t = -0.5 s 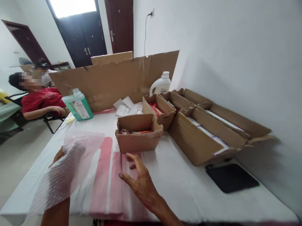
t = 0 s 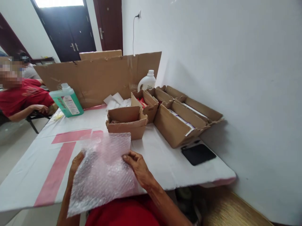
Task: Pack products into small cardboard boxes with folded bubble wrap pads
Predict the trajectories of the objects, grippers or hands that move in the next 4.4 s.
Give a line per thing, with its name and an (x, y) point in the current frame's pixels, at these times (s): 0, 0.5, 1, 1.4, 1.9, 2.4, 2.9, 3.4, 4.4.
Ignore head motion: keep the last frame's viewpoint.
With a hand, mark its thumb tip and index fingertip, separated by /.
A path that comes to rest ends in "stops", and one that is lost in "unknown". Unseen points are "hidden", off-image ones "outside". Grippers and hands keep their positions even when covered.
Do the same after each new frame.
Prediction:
clear bubble wrap sheet: (103, 171) (125, 167) (125, 170) (123, 170) (130, 166) (130, 179) (128, 162) stops
left hand: (88, 151)/(89, 149) (118, 160)/(119, 152) (123, 159)/(117, 147) (113, 157)/(105, 147) (123, 195)/(121, 172) (104, 192)/(115, 180) (112, 173)/(110, 175) (112, 166)/(110, 168) (114, 173)/(119, 163)
right hand: (122, 157)/(121, 158) (130, 159)/(133, 147) (124, 157)/(129, 144) (131, 154)/(137, 143) (142, 192)/(143, 166) (155, 188)/(146, 176) (151, 168)/(149, 173) (149, 164)/(147, 170) (136, 174)/(137, 155)

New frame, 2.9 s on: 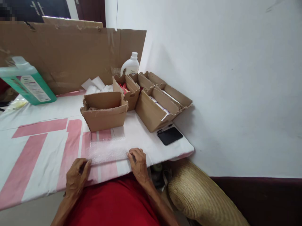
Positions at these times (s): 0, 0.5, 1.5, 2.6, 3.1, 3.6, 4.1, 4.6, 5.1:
clear bubble wrap sheet: (108, 149) (108, 150) (106, 149) (116, 152) (116, 152) (117, 152) (123, 149) (119, 154) (120, 144)
left hand: (90, 162)/(88, 164) (90, 155)/(89, 158) (93, 162)/(98, 152) (109, 159)/(106, 154) (113, 166)/(113, 156) (109, 156)/(112, 150) (119, 159)/(121, 145) (119, 160)/(120, 145) (112, 145)/(116, 137)
right hand: (129, 153)/(128, 157) (128, 149)/(127, 154) (116, 159)/(118, 142) (123, 158)/(122, 159) (123, 158)/(124, 151) (123, 157)/(122, 154) (124, 150)/(126, 141) (114, 161)/(120, 144) (127, 145)/(124, 141)

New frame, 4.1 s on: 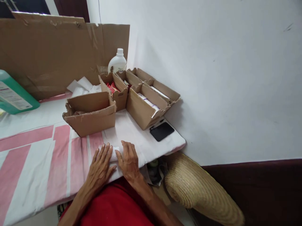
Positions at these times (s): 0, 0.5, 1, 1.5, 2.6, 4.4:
small cardboard box with red and white packets: (91, 114) (91, 114) (91, 114) (94, 115) (92, 115) outside
clear bubble wrap sheet: (115, 153) (112, 157) (110, 148) (85, 105) (91, 113) (91, 113)
left hand: (112, 163)/(112, 148) (112, 164)/(112, 148) (102, 151)/(104, 142) (78, 133)/(83, 127) (61, 126)/(59, 120) (6, 152)/outside
right hand: (115, 153)/(118, 143) (106, 166)/(111, 147) (118, 148)/(114, 144) (92, 103)/(92, 103) (119, 91)/(115, 96) outside

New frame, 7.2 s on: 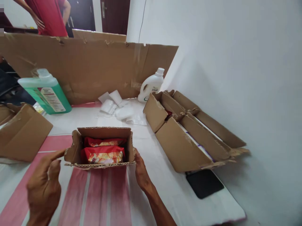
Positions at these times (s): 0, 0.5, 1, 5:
small cardboard box with red snack bags: (102, 148) (106, 156) (100, 162) (114, 173)
red printed snack bag: (103, 155) (110, 153) (110, 153) hidden
left hand: (58, 161)/(64, 152) (104, 152)/(105, 146) (107, 155)/(104, 150) unknown
right hand: (137, 151)/(127, 143) (140, 152)/(131, 140) (143, 151)/(141, 133) (139, 148)/(137, 141)

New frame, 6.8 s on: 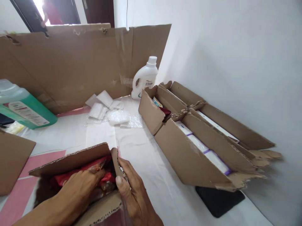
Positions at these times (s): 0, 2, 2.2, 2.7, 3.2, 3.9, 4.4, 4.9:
small cardboard box with red snack bags: (80, 185) (68, 196) (70, 193) (73, 201) stops
red printed snack bag: (85, 177) (67, 222) stops
clear bubble wrap sheet: (124, 119) (142, 127) (145, 139) outside outside outside outside outside
left hand: (97, 186)/(104, 177) (80, 208)/(69, 182) (75, 207)/(65, 187) outside outside outside outside outside
right hand: (119, 182)/(120, 159) (158, 129)/(154, 125) (160, 140)/(159, 132) outside outside outside outside outside

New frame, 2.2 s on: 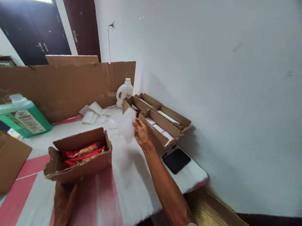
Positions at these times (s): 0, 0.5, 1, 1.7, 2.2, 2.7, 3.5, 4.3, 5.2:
clear bubble wrap sheet: (126, 126) (118, 185) (91, 199) (94, 202) (76, 213) (98, 207) (120, 225) (101, 223) (84, 216)
left hand: (81, 175)/(70, 169) (96, 205)/(87, 190) (86, 210)/(79, 205) (71, 222)/(72, 221) outside (78, 223)/(57, 205) (105, 220)/(102, 194) (78, 202)/(69, 216) (74, 187)/(67, 171)
right hand: (133, 121)/(134, 119) (130, 175)/(132, 171) (129, 187)/(132, 181) (130, 191)/(126, 190) (103, 205)/(105, 206) (111, 210)/(116, 211) (123, 206)/(123, 205) (119, 203)/(114, 202) (113, 167)/(113, 154)

